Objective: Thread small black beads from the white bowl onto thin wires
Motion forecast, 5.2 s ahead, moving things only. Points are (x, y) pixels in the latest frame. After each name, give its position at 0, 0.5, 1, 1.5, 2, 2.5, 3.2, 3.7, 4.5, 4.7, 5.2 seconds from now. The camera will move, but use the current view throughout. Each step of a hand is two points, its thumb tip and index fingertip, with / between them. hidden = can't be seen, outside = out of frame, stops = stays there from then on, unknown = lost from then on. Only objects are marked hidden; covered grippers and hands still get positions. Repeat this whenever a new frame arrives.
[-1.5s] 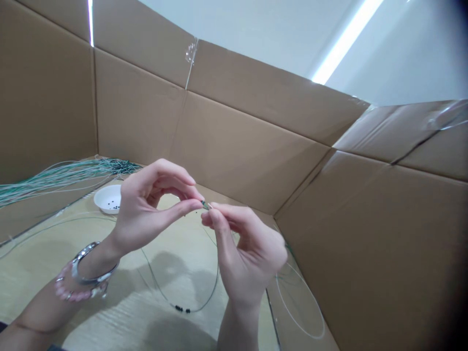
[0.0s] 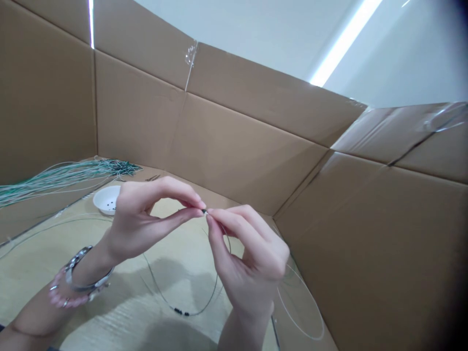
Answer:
green and white wire strand with beads: (196, 314) (202, 316) (201, 277) (204, 284) (209, 286) (212, 282) (205, 307) (203, 311) (205, 305) (204, 310) (203, 311)
small black bead: (204, 211) (205, 212) (210, 244) (215, 251) (224, 264) (229, 261) (224, 295) (221, 298) (223, 289) (223, 294) (223, 295)
left hand: (200, 212)/(203, 203) (197, 210)/(202, 213) (178, 179)/(175, 171) (199, 184)/(197, 171) unknown
right hand: (214, 216)/(206, 220) (209, 215)/(207, 219) (206, 246)/(203, 228) (210, 189)/(208, 199) (222, 192)/(217, 195) (224, 195)/(221, 200) (218, 222)/(222, 234) (218, 222)/(221, 236) (216, 223)/(215, 229) (219, 224)/(219, 231) (218, 228)/(218, 235)

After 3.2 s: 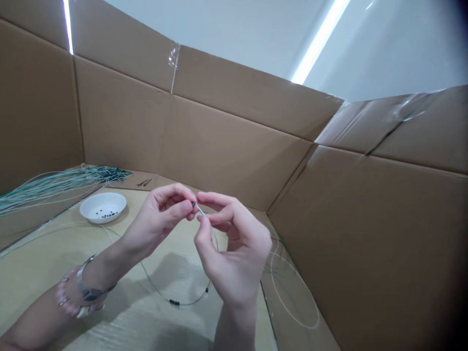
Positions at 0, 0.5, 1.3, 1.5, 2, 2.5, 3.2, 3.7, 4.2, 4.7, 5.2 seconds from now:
green and white wire strand with beads: (188, 304) (186, 308) (187, 302) (186, 306) (185, 308) (185, 305) (186, 303) (191, 298) (188, 302) (192, 295) (182, 305)
small black bead: (207, 290) (204, 293) (205, 284) (205, 289) (205, 290) (205, 289) (208, 287) (211, 282) (209, 285) (213, 279) (203, 286)
small black bead: (193, 204) (195, 209) (195, 210) (196, 212) (196, 212) (195, 211) (196, 212) (195, 212) (195, 218) (198, 218) (193, 209)
left hand: (201, 203)/(195, 204) (199, 208)/(195, 209) (201, 208)/(198, 209) (201, 211)/(198, 212) (199, 210)/(197, 211) (196, 212)/(195, 213) (196, 213)/(195, 213) (199, 212)/(196, 214) (198, 216)/(197, 217) (196, 217)/(199, 219) (195, 207)/(193, 209)
right hand: (202, 219)/(204, 230) (201, 220)/(204, 232) (200, 220)/(197, 226) (203, 222)/(200, 228) (202, 225)/(200, 231) (203, 225)/(201, 231) (208, 223)/(201, 233) (211, 223)/(202, 235) (210, 223)/(201, 234) (208, 221)/(200, 230) (201, 222)/(200, 222)

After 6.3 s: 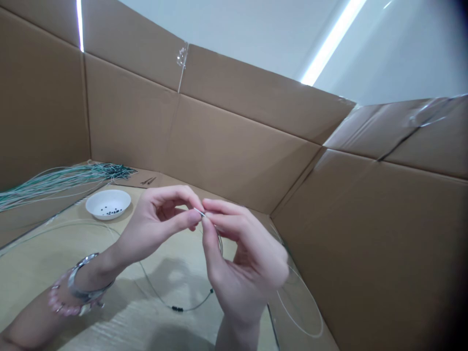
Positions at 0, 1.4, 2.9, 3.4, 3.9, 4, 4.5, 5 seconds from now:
green and white wire strand with beads: (191, 309) (188, 339) (201, 277) (212, 270) (201, 293) (192, 288) (202, 258) (199, 254)
small black bead: (211, 291) (212, 317) hidden hidden hidden hidden hidden hidden
small black bead: hidden hidden hidden hidden hidden (185, 240) (177, 272) (176, 274)
left hand: (202, 211)/(202, 216) (198, 213)/(200, 216) (196, 203)/(194, 202) unknown
right hand: (208, 221)/(202, 225) (212, 220)/(203, 219) (212, 188)/(211, 193) (216, 189)/(215, 196) (198, 238)/(197, 244) (193, 256)/(191, 260) (186, 275)/(185, 279) (179, 275)/(180, 281)

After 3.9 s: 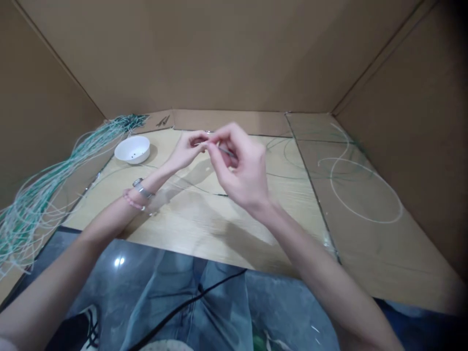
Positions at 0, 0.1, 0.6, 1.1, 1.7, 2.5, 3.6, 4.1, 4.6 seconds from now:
green and white wire strand with beads: (227, 196) (221, 196) (234, 173) (229, 170) stops
small black bead: hidden (209, 160) (211, 189) (210, 191) (208, 190) (207, 189) (209, 191) (208, 193) hidden
right hand: (210, 143)/(211, 150) (215, 169)/(214, 172) (219, 190)/(219, 193) (212, 191)/(213, 195) (210, 193)/(208, 196) (209, 192)/(208, 196) (210, 189)/(210, 194) (205, 189)/(209, 197) (203, 194)/(206, 201)

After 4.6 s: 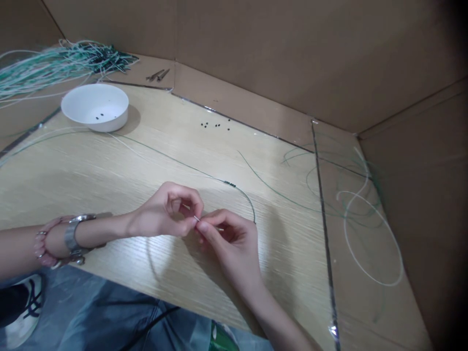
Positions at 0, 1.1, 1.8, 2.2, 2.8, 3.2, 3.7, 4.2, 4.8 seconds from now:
green and white wire strand with beads: (242, 191) (242, 187) (242, 187) (242, 187) (242, 187) (242, 186) (243, 187) (248, 189) (252, 191)
left hand: (199, 223)/(196, 222) (206, 221)/(203, 215) (205, 223)/(203, 217) (203, 227)/(202, 220) (206, 223)/(208, 220) (207, 213)/(207, 213) (205, 216)/(206, 216) (207, 218)/(205, 218) (207, 215)/(203, 213)
right hand: (196, 219)/(198, 231) (207, 221)/(208, 232) (207, 222)/(208, 232) (207, 223)/(208, 232) (207, 219)/(207, 229) (212, 220)/(210, 227) stops

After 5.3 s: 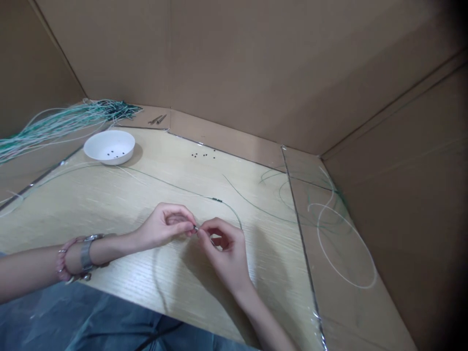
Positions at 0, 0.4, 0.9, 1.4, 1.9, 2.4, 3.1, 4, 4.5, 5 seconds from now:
small black bead: (195, 228) (195, 228) (195, 228) (196, 227) (197, 230) (197, 233) (194, 244) (196, 242) (210, 216) hidden
left hand: (197, 227)/(194, 225) (197, 227)/(194, 226) (197, 228)/(195, 227) (196, 227)/(195, 228) (197, 228)/(197, 229) (197, 232)/(196, 232) (196, 242)/(196, 242) (196, 240)/(197, 240) (210, 212)/(213, 213) unknown
right hand: (198, 229)/(197, 235) (198, 229)/(197, 235) (199, 231)/(198, 237) (203, 232)/(197, 238) (203, 233)/(197, 239) (202, 233)/(197, 240) (202, 244)/(197, 247) (201, 242)/(196, 246) (218, 220)/(211, 225) unknown

